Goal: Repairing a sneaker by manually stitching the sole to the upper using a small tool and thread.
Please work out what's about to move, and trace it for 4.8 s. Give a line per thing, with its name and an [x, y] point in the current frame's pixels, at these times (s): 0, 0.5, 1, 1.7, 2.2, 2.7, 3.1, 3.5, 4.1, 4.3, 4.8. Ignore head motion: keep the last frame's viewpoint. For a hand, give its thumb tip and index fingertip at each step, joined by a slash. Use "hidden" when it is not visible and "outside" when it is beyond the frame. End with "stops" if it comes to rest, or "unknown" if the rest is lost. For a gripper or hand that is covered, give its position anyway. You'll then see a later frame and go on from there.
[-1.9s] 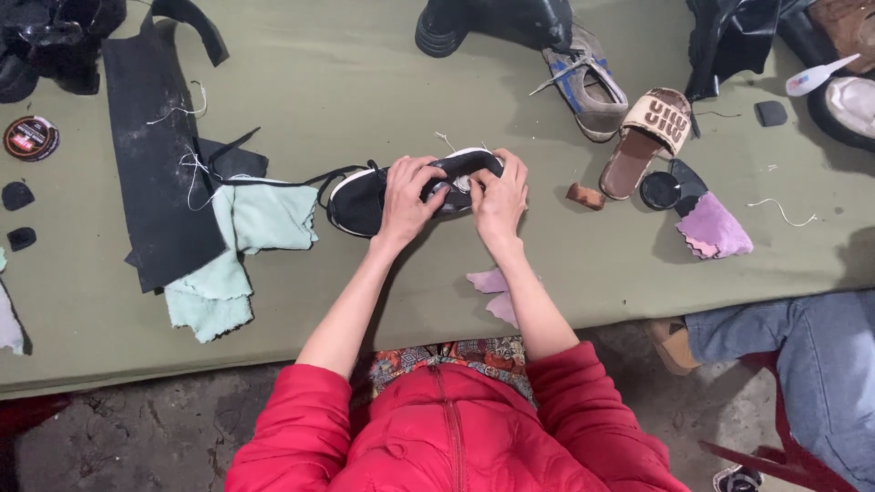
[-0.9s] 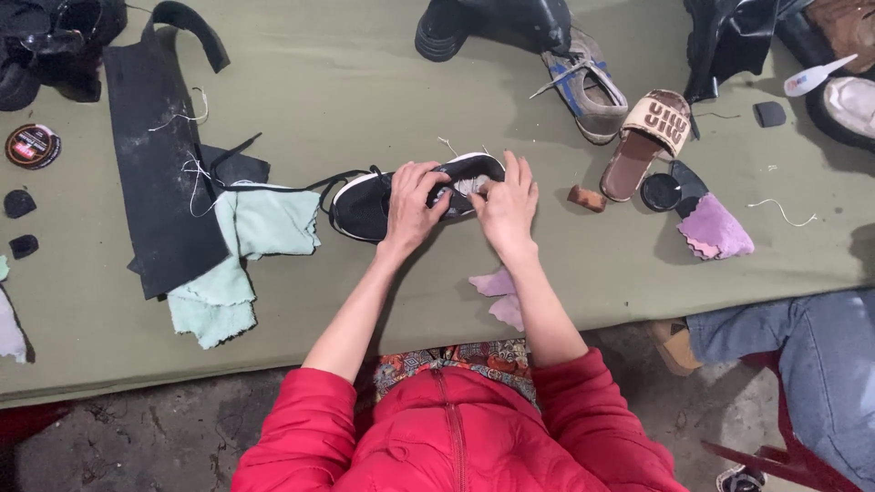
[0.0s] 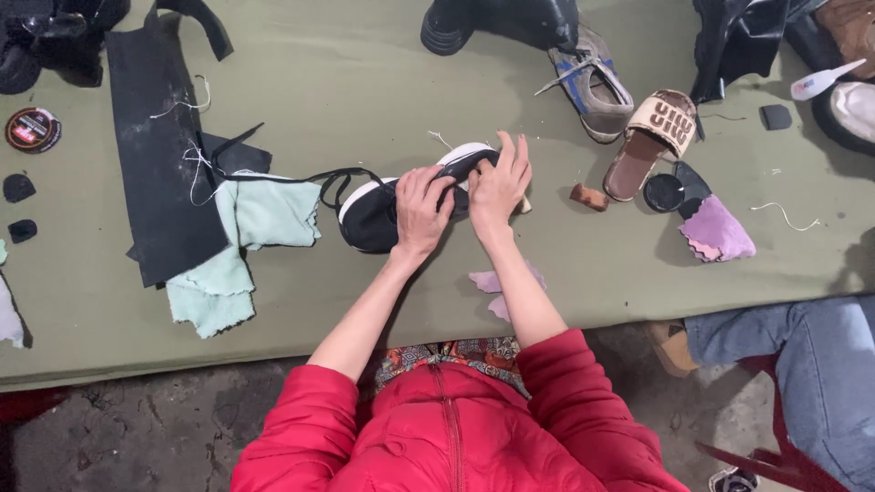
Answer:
black sneaker with white sole: [422, 198] [423, 192] [421, 186] [421, 184] [420, 185] [421, 183] [422, 174] [423, 172] [423, 175] [422, 180] [422, 182]
white stitching thread: [442, 141] [442, 141] [442, 141] [442, 141] [468, 174] [469, 172] [475, 170] [476, 168] [475, 171] [476, 177] [475, 185]
left hand: [451, 188]/[451, 179] [441, 176]/[447, 171] [438, 166]/[445, 164] [461, 185]/[456, 181] [456, 179]/[467, 169] [463, 176]/[466, 167] [469, 174]/[471, 169] [468, 170]/[467, 169] [462, 170]/[463, 168] [462, 178]/[465, 170] [463, 184]/[463, 179]
right hand: [475, 173]/[481, 172] [475, 176]/[478, 178] [476, 180]/[478, 179] [476, 179]/[477, 177] [473, 178]/[473, 175] [472, 178]/[471, 174] [478, 176]/[476, 172] [476, 176]/[473, 170] [477, 179]/[475, 172] [477, 185]/[477, 179] [476, 192]/[476, 186]

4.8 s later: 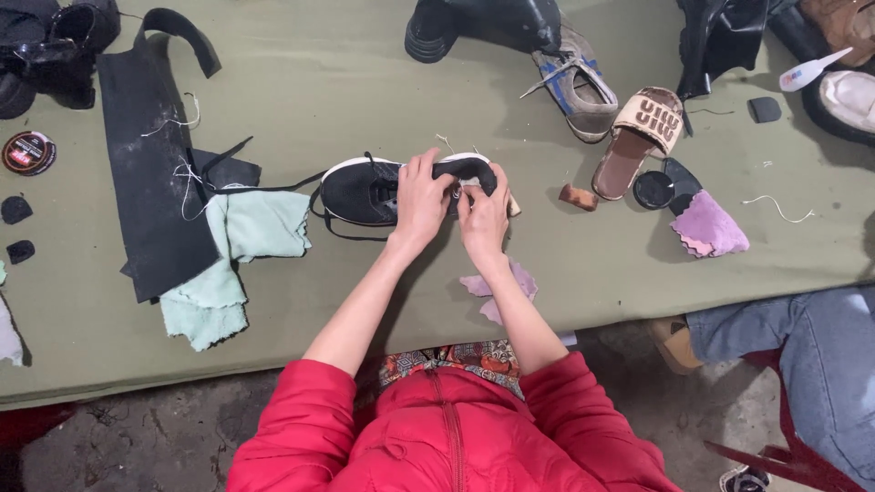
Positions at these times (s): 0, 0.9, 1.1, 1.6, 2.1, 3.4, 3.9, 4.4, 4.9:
white stitching thread: [457, 191] [459, 193] [459, 193] [459, 186] [454, 189] [464, 143] [447, 125] [443, 120] [441, 114]
left hand: [450, 190]/[450, 185] [453, 178]/[448, 185] [450, 180]/[446, 182] [452, 187]/[449, 187] [452, 194]/[451, 192] [459, 151]/[457, 149] [433, 108]/[437, 115] [415, 89]/[423, 97] [408, 90]/[412, 88]

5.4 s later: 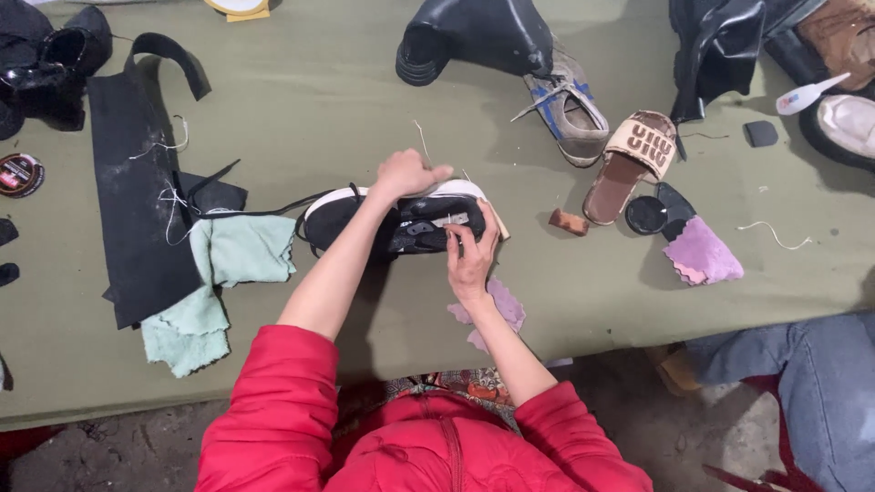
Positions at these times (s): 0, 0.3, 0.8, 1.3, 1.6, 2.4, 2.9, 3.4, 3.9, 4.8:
black sneaker with white sole: [396, 221] [397, 221] [397, 224] [408, 255] [407, 260] [402, 254] [401, 248] [404, 246] [407, 257] [401, 257]
stitching awl with wooden handle: [495, 219] [495, 219] [495, 219] [495, 219] [495, 219] [495, 219] [495, 219] [495, 219] [493, 213] [472, 300]
white stitching thread: [425, 153] [429, 156] [428, 166] [441, 231] [440, 241] [393, 228] [412, 268] stops
left hand: [452, 174]/[432, 179] [441, 173]/[441, 178] [436, 166]/[434, 178] [449, 220]/[447, 226] [447, 224]/[446, 230] [379, 193]/[388, 193] [408, 254]/[406, 218] [436, 255]/[441, 220] [439, 253]/[448, 234] [438, 258]/[436, 235]
right hand: [450, 230]/[447, 225] [451, 230]/[448, 227] [451, 235]/[451, 233] [461, 269]/[464, 269] [457, 280]/[463, 284] [435, 254]/[463, 211] [437, 244]/[464, 203] [518, 213]/[516, 197] [503, 226]/[506, 211] [481, 290]/[472, 258]

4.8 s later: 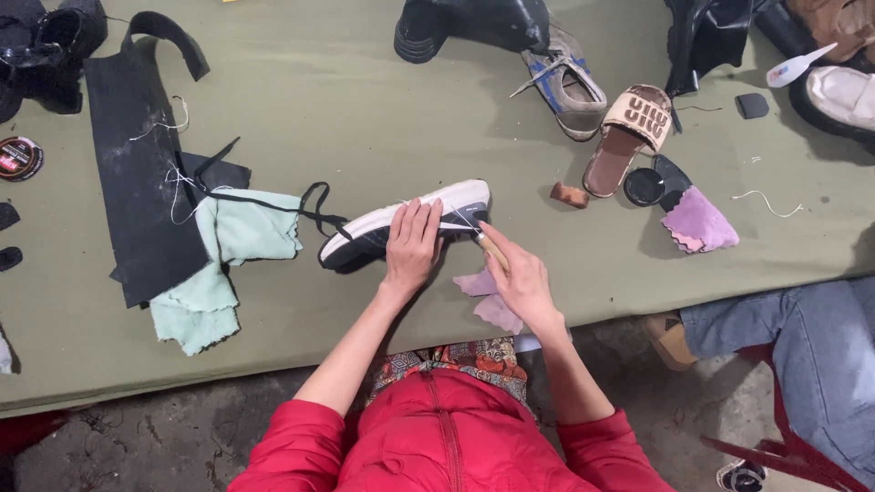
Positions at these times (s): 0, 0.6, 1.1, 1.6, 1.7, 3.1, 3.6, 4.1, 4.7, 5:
black sneaker with white sole: [406, 227] [406, 229] [406, 228] [407, 229] [408, 229] [406, 225] [403, 218] [387, 185] stops
stitching awl with wooden handle: [485, 243] [471, 241] [466, 236] [468, 236] [469, 236] [478, 274] [485, 258] [451, 198] [436, 155] [434, 165]
left hand: [442, 227]/[440, 204] [442, 233]/[442, 208] [444, 236]/[442, 209] [444, 235]/[442, 208] [443, 236]/[442, 208] [439, 216]/[439, 203] [435, 208]/[435, 196] [411, 165]/[407, 158] [412, 160]/[409, 156] [414, 158]/[409, 156]
right hand: [486, 254]/[476, 223] [478, 260]/[471, 231] [471, 259]/[471, 231] [472, 259]/[472, 230] [473, 259]/[472, 230] [483, 288]/[473, 267] [489, 276]/[480, 254] [458, 216]/[453, 194] [455, 182]/[451, 169] [453, 193]/[450, 191]

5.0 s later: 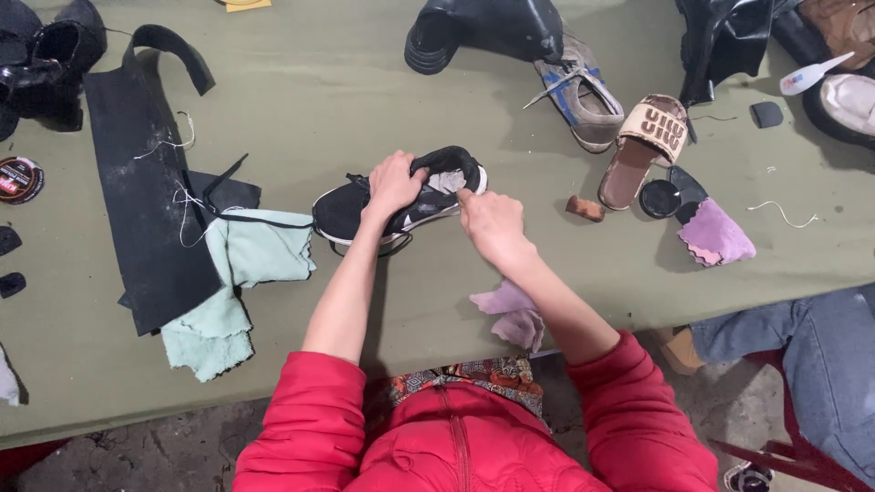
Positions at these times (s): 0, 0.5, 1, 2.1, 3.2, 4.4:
black sneaker with white sole: [399, 200] [398, 204] [424, 249] [414, 228] [402, 205] [402, 206]
stitching awl with wooden handle: [462, 200] [462, 205] [499, 281] [497, 284] [462, 200] [454, 198]
left hand: [425, 173]/[418, 169] [422, 178]/[415, 170] [457, 243]/[460, 228] [445, 226]/[446, 201] [428, 181]/[421, 177] [430, 184]/[422, 180]
right hand: [467, 211]/[464, 207] [472, 229]/[462, 200] [506, 297]/[492, 271] [500, 305]/[494, 277] [466, 213]/[460, 199] [458, 208]/[455, 199]

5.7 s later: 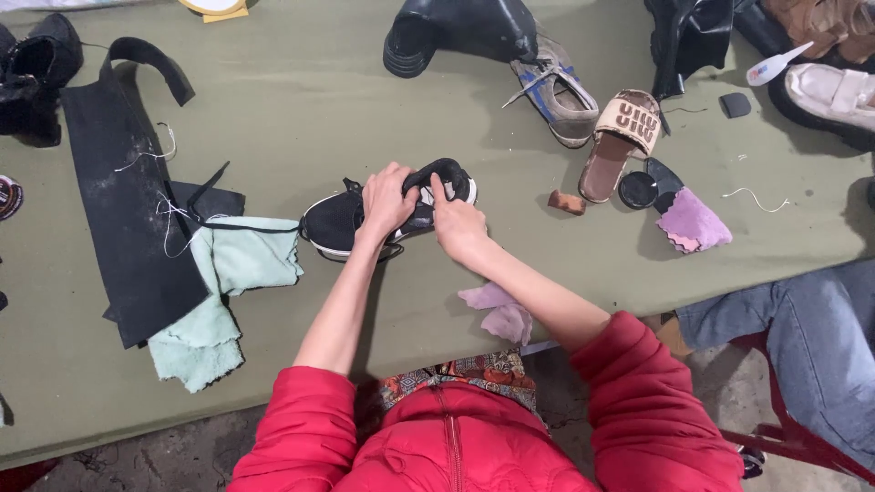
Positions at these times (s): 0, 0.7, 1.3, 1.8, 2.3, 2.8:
black sneaker with white sole: [388, 210] [388, 211] [388, 212] [387, 214] [400, 254] [402, 257]
left hand: [416, 189]/[414, 178] [414, 186]/[419, 182] [414, 188]/[421, 181] [412, 188]/[419, 177] [426, 260]/[426, 237] [418, 269]/[423, 247]
right hand: [440, 221]/[437, 181] [436, 218]/[433, 204] [430, 221]/[428, 209] [425, 219]/[424, 205] [442, 263]/[447, 254] [444, 262]/[454, 248]

